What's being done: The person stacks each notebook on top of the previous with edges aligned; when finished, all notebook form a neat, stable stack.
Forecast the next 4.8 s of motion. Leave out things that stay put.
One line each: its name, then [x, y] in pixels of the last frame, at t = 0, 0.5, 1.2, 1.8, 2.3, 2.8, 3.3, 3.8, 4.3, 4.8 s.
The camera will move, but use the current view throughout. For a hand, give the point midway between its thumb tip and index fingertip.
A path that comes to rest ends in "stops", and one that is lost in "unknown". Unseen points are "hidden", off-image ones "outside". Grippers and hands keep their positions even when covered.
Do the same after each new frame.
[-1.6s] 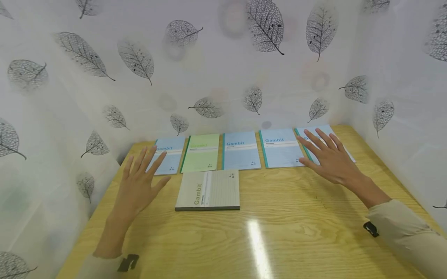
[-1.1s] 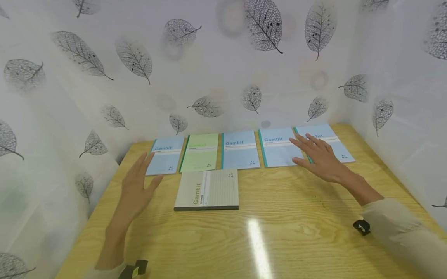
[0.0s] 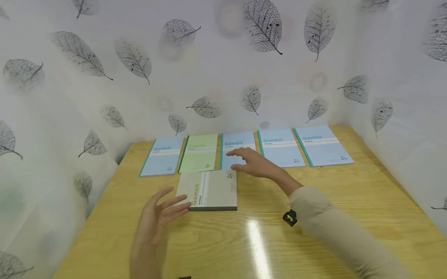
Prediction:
grey-beige notebook with dark spine: [207, 190] [207, 190] [207, 190] [207, 190] [206, 189] [205, 188] [196, 187] [191, 182] [193, 174] [193, 165]
left hand: [167, 189] [186, 196] [194, 201] [191, 202] [186, 205] [188, 201] [185, 198] [176, 193] [175, 188] [168, 175]
right hand: [229, 161] [219, 166] [214, 172] [214, 173] [214, 173] [213, 172] [211, 175] [206, 170] [207, 163] [209, 157]

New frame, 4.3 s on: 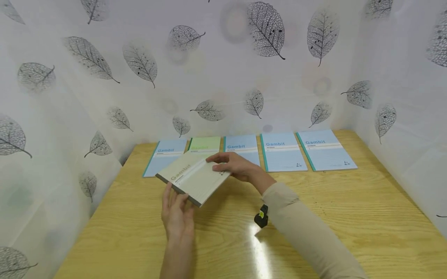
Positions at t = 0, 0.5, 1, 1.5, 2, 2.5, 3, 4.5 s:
grey-beige notebook with dark spine: [195, 176] [196, 166] [204, 157] [217, 145] [230, 140] [240, 144] [242, 150] [242, 153]
left hand: [177, 189] [171, 176] [183, 166] [197, 156] [211, 148] [223, 151] [226, 156] [225, 161]
right hand: [209, 165] [211, 159] [219, 153] [232, 145] [245, 143] [253, 147] [256, 152] [255, 159]

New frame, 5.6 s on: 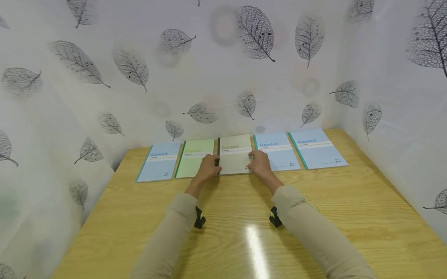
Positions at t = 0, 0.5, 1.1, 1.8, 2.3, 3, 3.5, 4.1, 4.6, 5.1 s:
green notebook: [196, 157] [196, 157] [196, 157] [196, 157] [197, 157] [193, 157] [189, 151] [191, 150] [197, 148] [211, 146]
left hand: [220, 164] [212, 157] [183, 158] [179, 161] [179, 159] [176, 157] [173, 149] [174, 150] [180, 151] [193, 151]
right hand: [249, 161] [234, 153] [214, 154] [203, 157] [202, 159] [201, 161] [203, 157] [206, 157] [213, 154] [226, 152]

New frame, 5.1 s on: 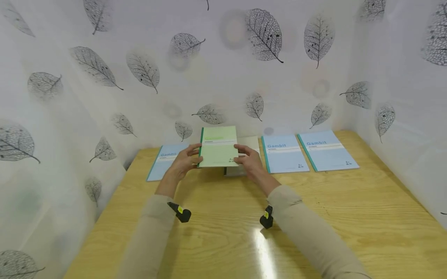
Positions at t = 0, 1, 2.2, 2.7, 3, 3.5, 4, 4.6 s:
green notebook: [219, 146] [244, 150] [243, 154] stops
left hand: [201, 151] [228, 154] [226, 161] [227, 161] [227, 161] [227, 161] [225, 160] [195, 155]
right hand: [233, 152] [259, 154] [258, 160] [260, 162] [259, 161] [259, 161] [259, 156] [236, 154]

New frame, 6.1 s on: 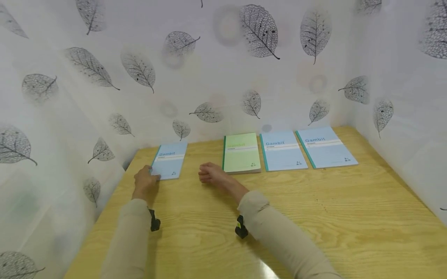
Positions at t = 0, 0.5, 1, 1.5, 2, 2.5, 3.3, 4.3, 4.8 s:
light blue notebook with teal spine: [168, 160] [169, 164] [171, 163] [178, 164] [180, 161] [188, 155] [220, 147] [241, 149] [240, 151]
left hand: [153, 173] [155, 173] [159, 170] [162, 169] [164, 169] [171, 165] [203, 155] [226, 157] [223, 157]
right hand: [200, 167] [198, 168] [197, 167] [197, 166] [194, 166] [203, 161] [236, 152] [256, 153] [256, 154]

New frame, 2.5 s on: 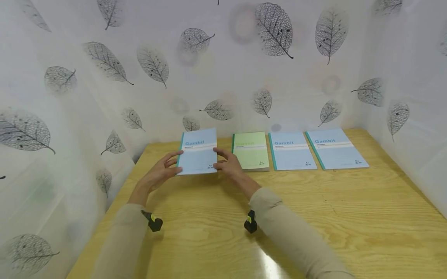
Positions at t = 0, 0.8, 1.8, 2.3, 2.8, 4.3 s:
light blue notebook with teal spine: [198, 151] [230, 145] [250, 147] stops
left hand: [181, 160] [213, 152] [235, 155] stops
right hand: [213, 157] [245, 150] [266, 152] [266, 153] stops

